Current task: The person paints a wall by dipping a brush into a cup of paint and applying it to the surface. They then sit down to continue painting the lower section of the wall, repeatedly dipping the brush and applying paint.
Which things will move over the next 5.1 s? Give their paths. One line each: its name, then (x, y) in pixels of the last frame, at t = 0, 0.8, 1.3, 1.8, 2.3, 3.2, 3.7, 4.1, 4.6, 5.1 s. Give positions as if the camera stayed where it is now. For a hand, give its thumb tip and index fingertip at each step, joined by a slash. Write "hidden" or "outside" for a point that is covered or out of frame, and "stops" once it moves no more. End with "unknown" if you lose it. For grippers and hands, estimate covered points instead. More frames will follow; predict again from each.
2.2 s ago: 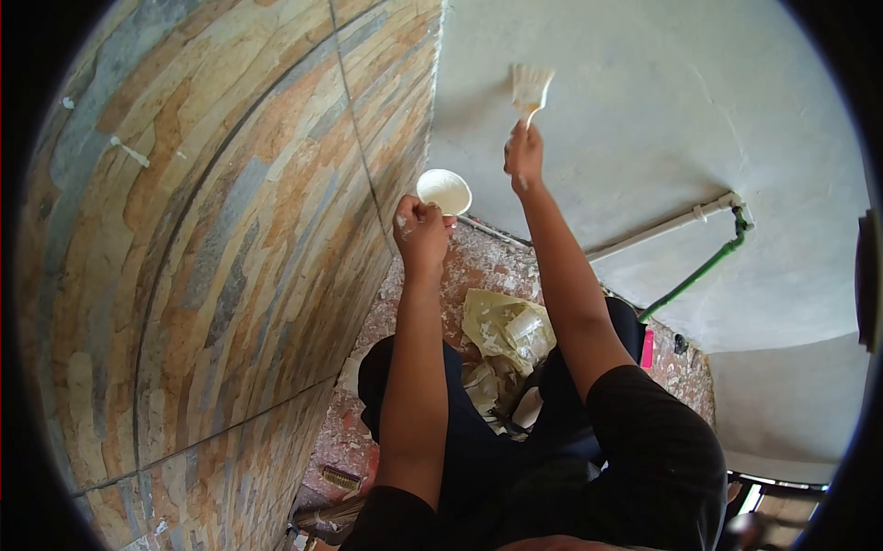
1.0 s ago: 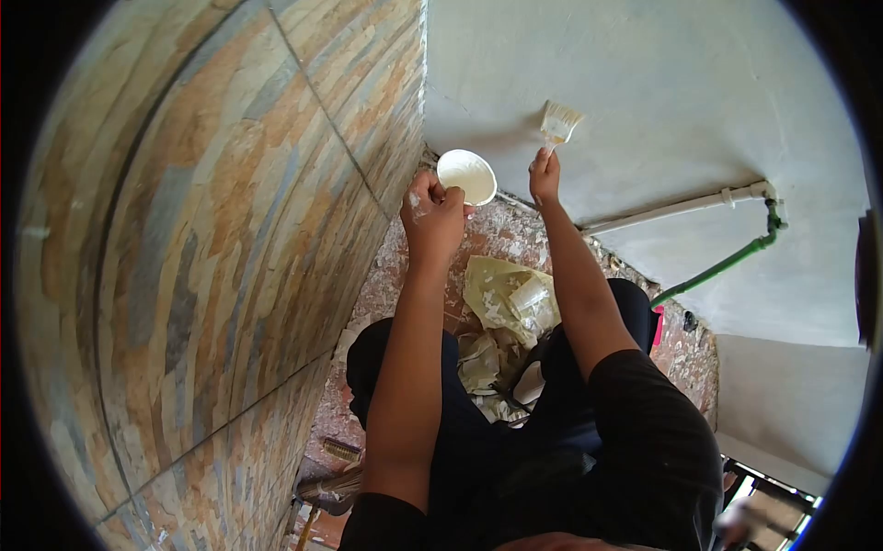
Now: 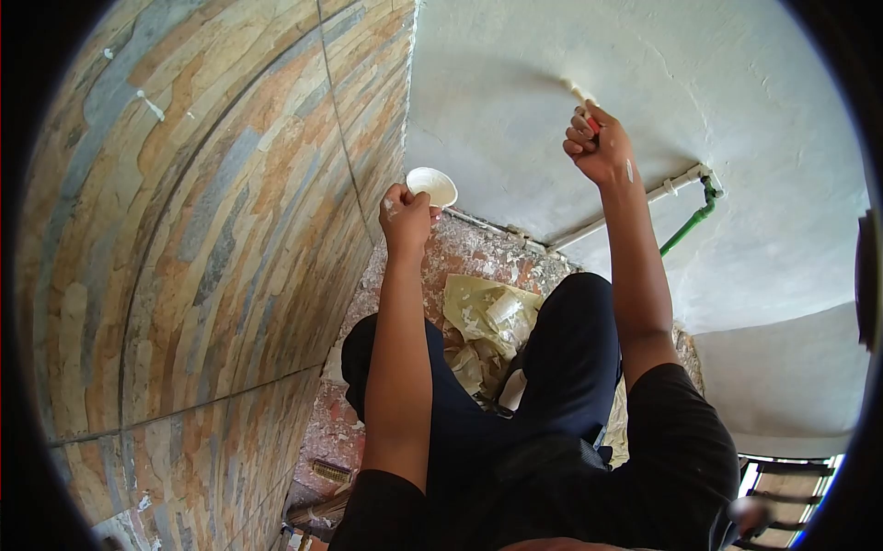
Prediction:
white plastic paint cup: (432, 189) (459, 185) (465, 201) (464, 210) (507, 215) (448, 3) outside (320, 59) (292, 68) (327, 50)
paintbrush with wooden handle: (582, 101) (485, 233) (537, 207) (586, 166) outside hidden hidden hidden hidden hidden
left hand: (423, 196)/(417, 201) (446, 193)/(443, 193) (449, 202)/(443, 206) (447, 214)/(443, 220) (488, 217)/(482, 225) (364, 19)/(327, 11) (288, 6)/(248, 2) (243, 97)/(207, 96) (217, 117)/(179, 116) (256, 96)/(210, 90)
right hand: (586, 104)/(586, 114) (483, 242)/(480, 253) (544, 225)/(532, 238) (590, 191)/(578, 187) (709, 15)/(692, 8) unknown

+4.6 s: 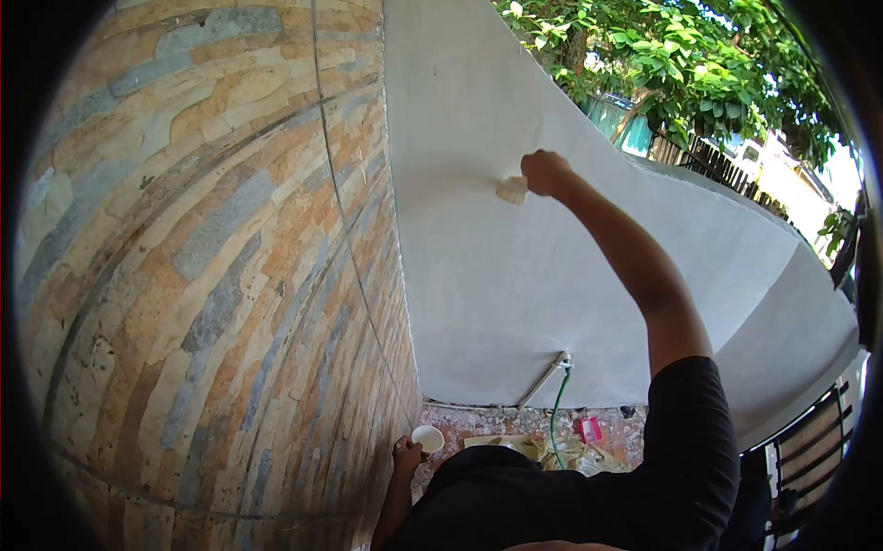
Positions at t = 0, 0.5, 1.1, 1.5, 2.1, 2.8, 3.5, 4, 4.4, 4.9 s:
white plastic paint cup: (428, 439) (431, 437) (436, 437) (436, 440) (433, 440) (435, 436) (437, 440) (438, 436) (449, 400) (523, 351)
paintbrush with wooden handle: (517, 187) (523, 58) (541, 100) (520, 74) (532, 59) (520, 119) (519, 153) (496, 317) (520, 360) (556, 341)
left hand: (419, 446)/(414, 447) (424, 443)/(419, 444) (428, 442)/(422, 443) (429, 444)/(424, 446) (426, 445)/(420, 446) (428, 442)/(423, 443) (430, 446)/(423, 447) (429, 443)/(426, 443) (435, 404)/(431, 404) (509, 347)/(505, 350)
right hand: (532, 178)/(532, 174) (541, 75)/(540, 71) (566, 102)/(561, 95) (539, 95)/(538, 94) (560, 73)/(550, 66) (545, 138)/(543, 137) (525, 177)/(527, 173) (506, 322)/(503, 318) (538, 366)/(534, 364) (576, 342)/(569, 335)

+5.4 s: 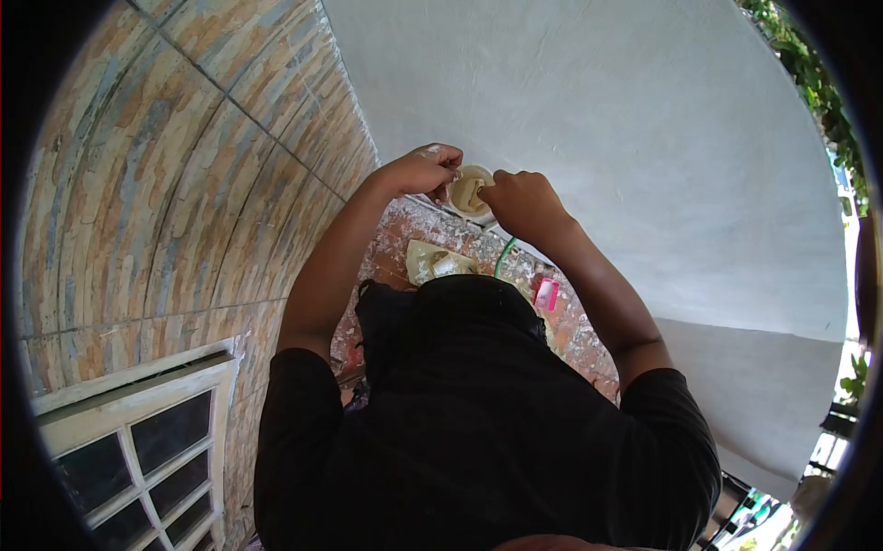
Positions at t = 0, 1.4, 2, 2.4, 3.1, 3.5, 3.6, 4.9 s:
white plastic paint cup: (470, 191) (505, 214) (507, 225) (504, 208) (504, 192) (505, 194) (502, 193) (497, 197)
paintbrush with wooden handle: (477, 193) (505, 213) (510, 203) (516, 205) (508, 195) (527, 185) (524, 185) (538, 214)
left hand: (459, 174)/(453, 173) (490, 195)/(486, 196) (493, 204)/(486, 205) (491, 189)/(483, 193) (489, 176)/(480, 178) (486, 177)/(479, 183) (485, 176)/(480, 183) (481, 191)/(478, 197)
right hand: (502, 202)/(497, 200) (531, 216)/(523, 216) (533, 221)/(532, 221) (530, 210)/(529, 202) (521, 201)/(522, 190) (543, 179)/(541, 175) (552, 177)/(548, 177) (551, 234)/(559, 222)

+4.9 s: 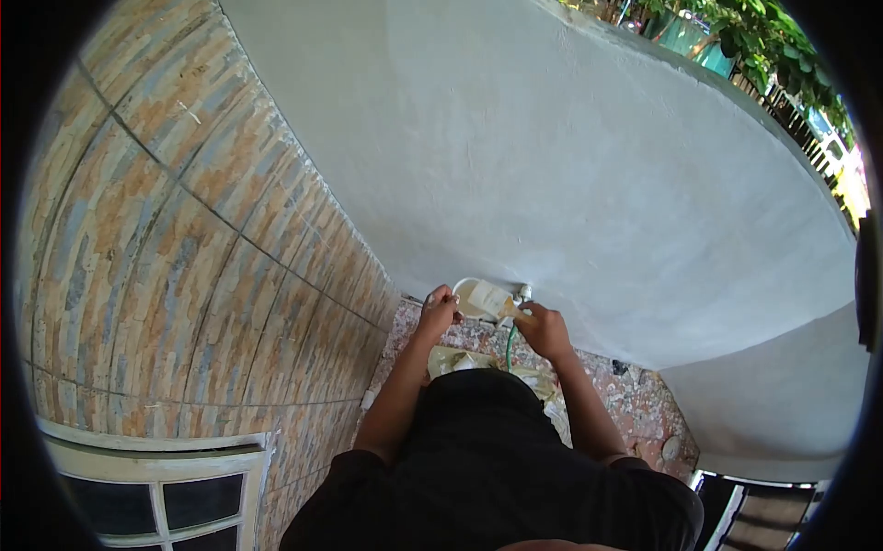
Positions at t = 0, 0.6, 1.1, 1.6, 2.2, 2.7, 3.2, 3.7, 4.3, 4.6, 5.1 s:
white plastic paint cup: (470, 298) (452, 285) (377, 281) (377, 312) (371, 332) stops
paintbrush with wooden handle: (504, 306) (480, 291) (399, 279) (383, 127) outside (329, 11) outside (351, 37) (343, 2) (390, 112) (373, 36)
left hand: (456, 295)/(454, 301) (435, 284)/(431, 289) (363, 282)/(360, 288) (366, 309)/(363, 311) (360, 329)/(359, 331) stops
right hand: (518, 321)/(524, 308) (493, 307)/(489, 309) (405, 301)/(408, 306) (393, 166)/(407, 123) outside (334, 40)/(345, 10) outside (368, 39)/(377, 29) (363, 18)/(372, 11) (404, 114)/(412, 109) (385, 70)/(390, 59)

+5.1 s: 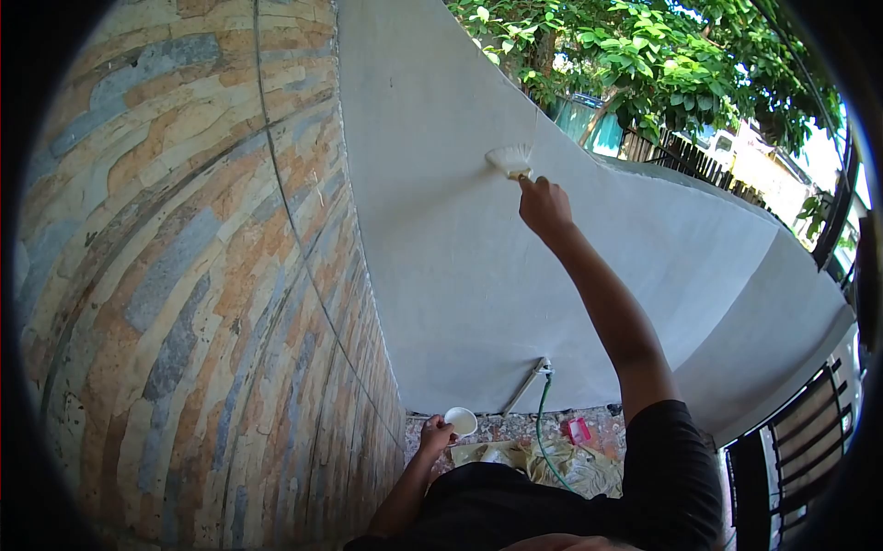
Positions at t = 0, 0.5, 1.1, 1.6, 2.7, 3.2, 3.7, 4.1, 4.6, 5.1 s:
white plastic paint cup: (461, 422) (457, 421) (456, 429) (453, 427) (448, 424) (442, 425) (445, 425) (440, 437) (447, 424) (428, 443)
paintbrush with wooden handle: (517, 169) (517, 218) (499, 270) (502, 224) (521, 213) (493, 303) (501, 255) (491, 333) (519, 228) (481, 349)
left hand: (450, 424)/(447, 425) (447, 425)/(444, 427) (447, 432)/(443, 434) (443, 429)/(439, 432) (439, 428)/(434, 431) (435, 428)/(430, 429) (436, 429)/(432, 430) (433, 441)/(428, 442) (438, 428)/(434, 430) (421, 450)/(416, 451)
right hand: (530, 194)/(527, 187) (534, 222)/(526, 215) (508, 292)/(504, 280) (510, 240)/(507, 228) (522, 242)/(520, 222) (497, 318)/(493, 306) (502, 277)/(505, 263) (495, 340)/(493, 333) (515, 249)/(521, 241) (479, 356)/(481, 360)

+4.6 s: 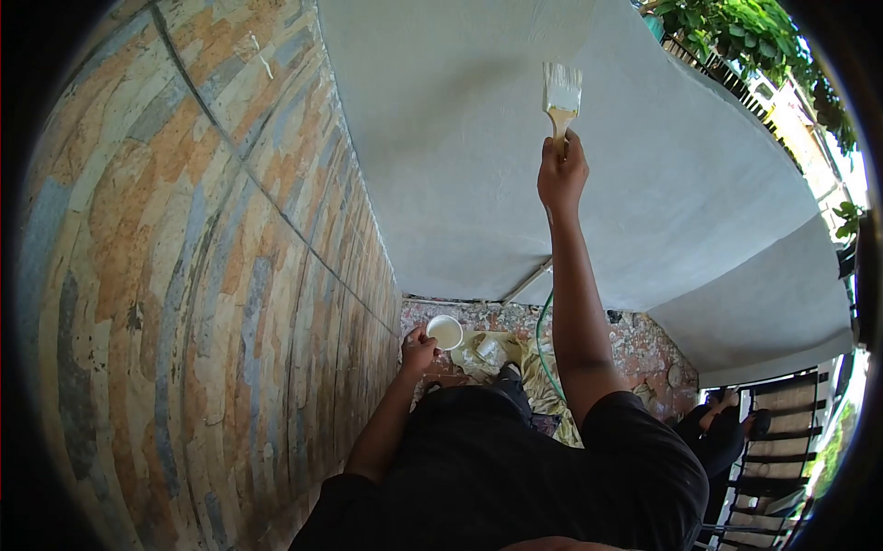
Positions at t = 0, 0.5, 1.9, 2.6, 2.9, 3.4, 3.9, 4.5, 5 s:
white plastic paint cup: (444, 333) (422, 353) (432, 355) (443, 336) (445, 318) stops
paintbrush with wooden handle: (561, 112) (488, 242) (482, 255) (494, 226) (482, 257) (473, 286) (497, 247) (475, 281) (468, 278)
left hand: (434, 339)/(429, 341) (414, 361)/(409, 362) (421, 364)/(418, 365) (437, 344)/(434, 346) (441, 323)/(439, 326) (439, 331)/(437, 334) (441, 328)/(439, 330) stops
right hand: (554, 138)/(562, 128) (485, 250)/(488, 255) (480, 260)/(477, 269) (492, 235)/(487, 245) (478, 264)/(473, 269) (470, 287)/(468, 294) (494, 255)/(489, 261) (472, 287)/(471, 292) (469, 274)/(471, 277)

